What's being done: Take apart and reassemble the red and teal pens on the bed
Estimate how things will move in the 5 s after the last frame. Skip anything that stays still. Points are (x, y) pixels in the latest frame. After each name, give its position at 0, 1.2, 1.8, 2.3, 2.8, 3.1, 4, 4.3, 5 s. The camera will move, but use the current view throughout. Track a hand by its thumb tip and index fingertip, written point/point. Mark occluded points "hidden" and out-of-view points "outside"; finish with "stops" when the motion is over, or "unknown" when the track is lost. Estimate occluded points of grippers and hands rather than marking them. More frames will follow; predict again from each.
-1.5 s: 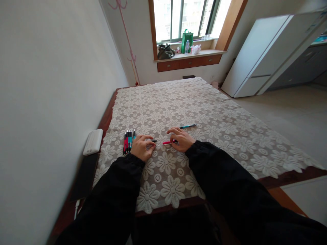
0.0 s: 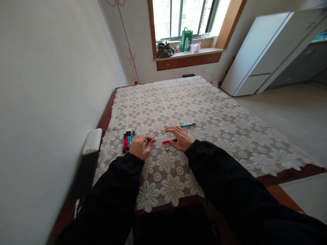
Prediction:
right hand: (171, 141)/(166, 134) (168, 149)/(167, 147) (169, 143)/(168, 142) (171, 144)/(169, 142) (170, 144)/(169, 143) (169, 142)/(168, 141) (170, 143)/(167, 141) (170, 143)/(167, 141) (169, 142)/(166, 137)

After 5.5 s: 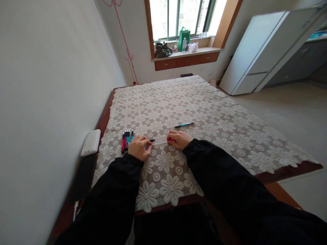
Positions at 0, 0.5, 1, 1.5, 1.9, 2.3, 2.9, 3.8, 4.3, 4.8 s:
red pen barrel: (172, 141) (172, 142) (170, 146) (167, 145) (166, 146) (165, 145) (173, 134) (172, 133) (171, 134) (167, 139)
left hand: (151, 144)/(152, 145) (156, 145)/(156, 143) (159, 149)/(160, 148) (157, 148)/(160, 146) (157, 147)/(159, 146) (158, 148)/(159, 147) (153, 146)/(155, 143) (154, 145)/(153, 145) (152, 142)/(152, 142) (153, 142)/(153, 142)
right hand: (168, 142)/(168, 141) (166, 142)/(166, 142) (162, 149)/(162, 147) (164, 147)/(161, 147) (163, 148)/(158, 146) (162, 149)/(160, 147) (172, 130)/(170, 126) (171, 130)/(169, 127) (169, 134)/(167, 134) (166, 141)/(164, 140)

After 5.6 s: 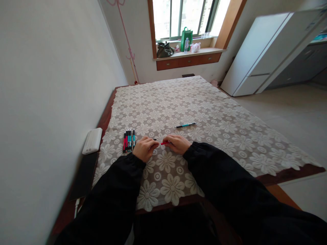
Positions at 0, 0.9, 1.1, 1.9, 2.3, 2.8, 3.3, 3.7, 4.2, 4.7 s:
red pen barrel: (167, 143) (166, 144) (166, 143) (165, 144) (166, 143) (169, 136) (170, 136) (170, 136) (169, 138) (167, 142)
left hand: (158, 145)/(159, 145) (158, 145)/(159, 146) (156, 145)/(158, 145) (158, 145)/(159, 144) (159, 145)/(158, 141) (153, 139)/(154, 134) (151, 141)/(153, 139) (153, 141)/(154, 139) (155, 142)/(156, 139) (158, 144)/(159, 141)
right hand: (165, 144)/(163, 144) (164, 145)/(163, 145) (165, 144)/(164, 144) (164, 145)/(162, 145) (165, 145)/(162, 144) (169, 138)/(166, 137) (171, 138)/(168, 138) (171, 138)/(168, 138) (169, 139)/(166, 139) (165, 143)/(162, 142)

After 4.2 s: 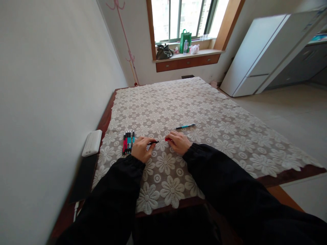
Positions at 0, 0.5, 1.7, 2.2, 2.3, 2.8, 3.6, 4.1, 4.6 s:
right hand: (168, 141)/(166, 141) (164, 145)/(161, 144) (164, 146)/(163, 146) (164, 146)/(164, 145) (164, 146)/(164, 146) (164, 146)/(164, 146) (164, 144)/(165, 144) stops

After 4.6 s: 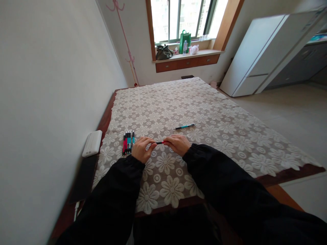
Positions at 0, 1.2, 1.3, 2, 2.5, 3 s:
red pen barrel: (167, 142) (163, 135) (163, 136) (154, 142) (151, 150) (167, 143)
black pen grip section: (159, 143) (153, 139) (154, 139) (146, 137) (147, 141) (157, 144)
left hand: (156, 144)/(156, 144) (152, 141)/(152, 139) (152, 141)/(152, 139) (143, 134)/(144, 134) (148, 136)/(146, 134) (157, 145)/(155, 144)
right hand: (163, 143)/(164, 143) (171, 131)/(165, 133) (172, 131)/(165, 135) (174, 132)/(169, 131) (179, 130)/(176, 128) (168, 142)/(165, 137)

